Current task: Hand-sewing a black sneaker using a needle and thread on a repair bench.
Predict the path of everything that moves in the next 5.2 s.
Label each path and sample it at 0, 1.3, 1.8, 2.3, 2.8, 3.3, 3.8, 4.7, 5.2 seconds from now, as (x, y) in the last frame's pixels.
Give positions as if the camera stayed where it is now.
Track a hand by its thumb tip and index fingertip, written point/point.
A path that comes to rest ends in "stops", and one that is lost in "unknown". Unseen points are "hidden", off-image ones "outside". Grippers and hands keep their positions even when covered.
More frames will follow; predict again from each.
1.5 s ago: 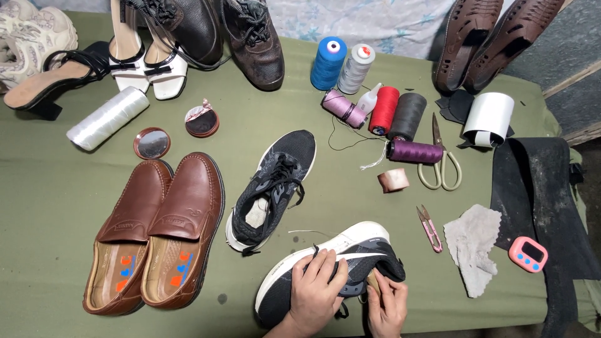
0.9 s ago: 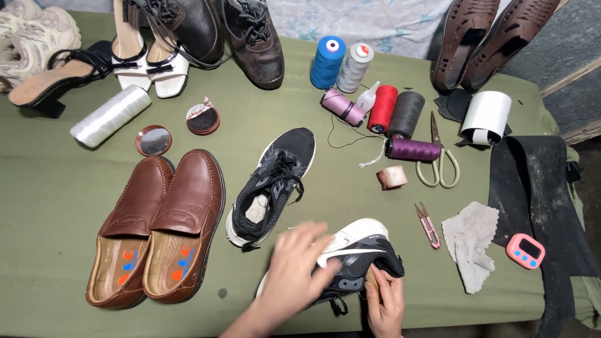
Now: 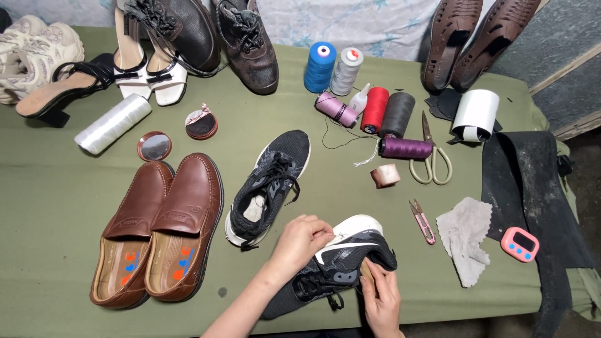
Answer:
black sneaker with white sole: (329, 268) (327, 264) (328, 264) (328, 264) (327, 264) (327, 264) (323, 262) (314, 255) (313, 252)
wooden-handled sewing awl: (366, 270) (365, 267) (365, 269) (365, 269) (367, 273) (370, 273) (369, 269) (368, 239) (367, 240)
left hand: (333, 237)/(332, 236) (330, 234)/(334, 230) (328, 234)/(334, 230) (330, 231)/(330, 229) (327, 227)/(327, 227) (327, 226)/(327, 227) (324, 225)/(326, 226) (315, 220)/(317, 219) (324, 224)/(312, 222)
right hand: (366, 279)/(368, 261) (364, 278)/(365, 260) (363, 279)/(364, 259) (363, 279)/(365, 260) (366, 280)/(367, 262) (368, 282)/(371, 264) (373, 282)/(371, 260) (377, 245)/(378, 239) (378, 246)/(380, 242)

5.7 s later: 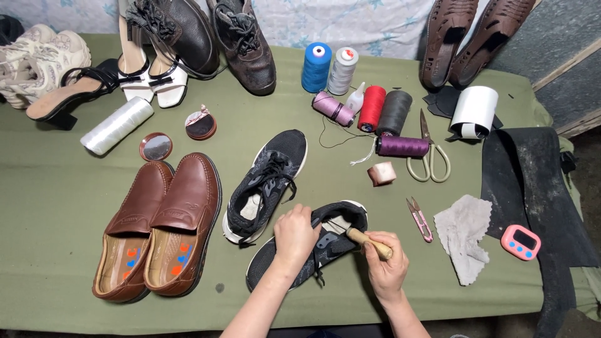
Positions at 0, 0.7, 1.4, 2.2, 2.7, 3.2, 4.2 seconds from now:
wooden-handled sewing awl: (361, 238) (363, 238) (356, 233) (420, 212) (373, 225) stops
right hand: (370, 244)/(372, 238) (371, 246)/(374, 240) (363, 240)/(368, 234) (431, 225)/(438, 225) (334, 223)/(327, 227) (331, 216)/(330, 218) (331, 217)/(332, 222)

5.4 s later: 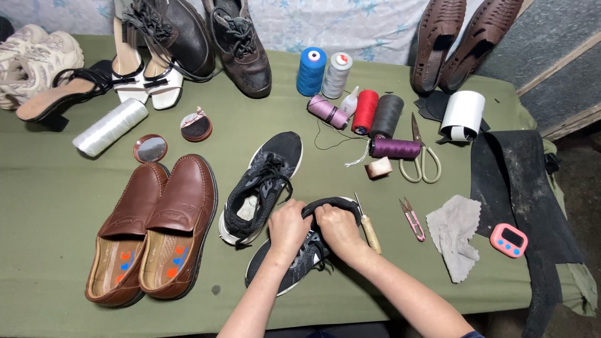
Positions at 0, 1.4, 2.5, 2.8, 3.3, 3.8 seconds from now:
right hand: (322, 214)/(325, 219) (324, 221)/(322, 220) (337, 231)/(325, 225) (327, 212)/(327, 218) (321, 214)/(324, 214) (339, 225)/(337, 221)

